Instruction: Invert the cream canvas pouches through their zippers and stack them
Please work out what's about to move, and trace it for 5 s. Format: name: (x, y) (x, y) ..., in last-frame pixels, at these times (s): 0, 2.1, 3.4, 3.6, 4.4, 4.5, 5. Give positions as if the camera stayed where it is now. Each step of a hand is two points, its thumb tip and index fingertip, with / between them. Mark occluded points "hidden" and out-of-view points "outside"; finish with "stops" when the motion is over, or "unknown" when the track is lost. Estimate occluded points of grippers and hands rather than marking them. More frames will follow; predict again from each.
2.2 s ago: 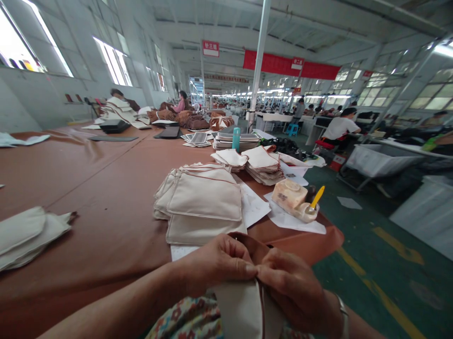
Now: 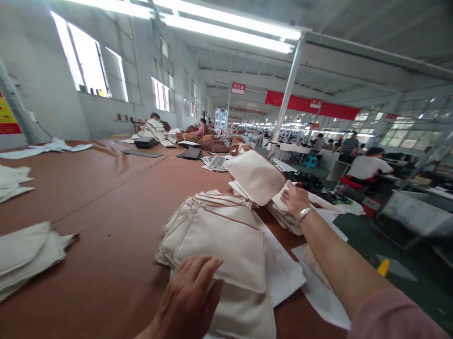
cream canvas pouch with brown lining: (255, 176) (266, 204) stops
cream canvas pouch with brown lining: (223, 247) hidden outside outside outside outside outside

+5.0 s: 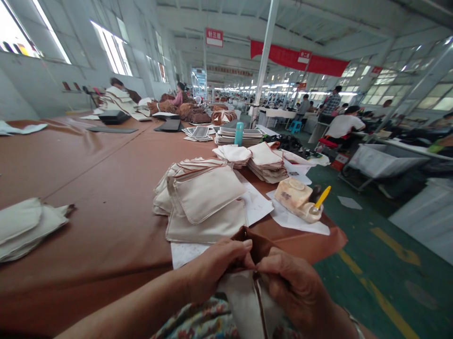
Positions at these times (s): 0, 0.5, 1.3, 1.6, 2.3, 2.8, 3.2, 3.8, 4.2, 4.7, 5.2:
cream canvas pouch with brown lining: (253, 301) (260, 306) (263, 317) (267, 321) (220, 326) (229, 312) (242, 313) (245, 316) (248, 311) (246, 309) (239, 321)
left hand: (256, 250)/(251, 276) (266, 281)/(257, 289) (270, 295)/(253, 300) (274, 298)/(253, 298) (262, 270)/(241, 275) (258, 287)/(235, 285) (247, 288)/(242, 278) (258, 280)/(252, 281) (259, 274)/(248, 282) (254, 281)/(240, 284) (244, 287)/(245, 290)
right hand: (270, 276)/(257, 279) (277, 274)/(266, 275) (277, 295)/(279, 302) (271, 292)/(282, 307) (263, 301)/(276, 293) (254, 301)/(242, 266) (260, 291)/(262, 285) (256, 265)/(259, 282) (250, 272)/(257, 274) (251, 268)/(258, 275) (258, 291)/(248, 300)

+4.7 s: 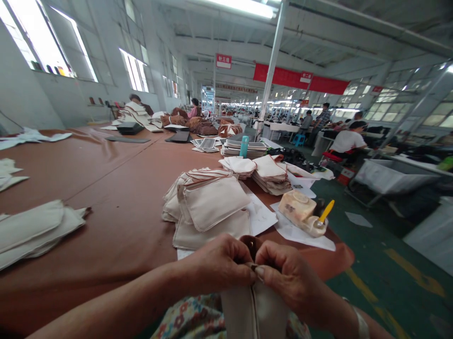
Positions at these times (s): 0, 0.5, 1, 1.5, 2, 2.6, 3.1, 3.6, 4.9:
cream canvas pouch with brown lining: (253, 305) (248, 312) (256, 321) (257, 323) (256, 319) (255, 299) (228, 265) (233, 147) (238, 159)
cream canvas pouch with brown lining: (216, 202) (216, 202) (216, 202) (216, 202) (216, 202) (216, 202) (216, 202) (216, 202) (200, 190)
left hand: (260, 280)/(247, 283) (251, 283)/(253, 288) (262, 295)/(256, 307) (264, 294)/(247, 298) (269, 287)/(251, 304) (231, 226)/(240, 271) (242, 256)/(244, 269) (184, 220)/(184, 203) unknown
right hand: (257, 269)/(263, 276) (264, 287)/(255, 294) (277, 276)/(266, 282) (266, 298)/(280, 313) (265, 291)/(270, 303) (264, 262)/(271, 277) (253, 277)/(244, 245) (250, 140)/(249, 142) (210, 184)/(216, 187)

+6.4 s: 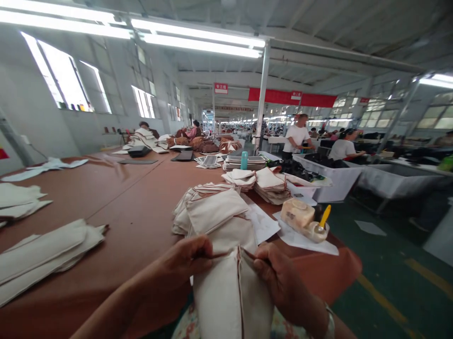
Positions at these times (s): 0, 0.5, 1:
cream canvas pouch with brown lining: (232, 297) (242, 310) (239, 296)
left hand: (218, 261)/(214, 260) (239, 286)/(237, 283) (241, 273)/(243, 280)
right hand: (261, 259)/(259, 266) (251, 282)/(248, 270) (246, 263)/(245, 272)

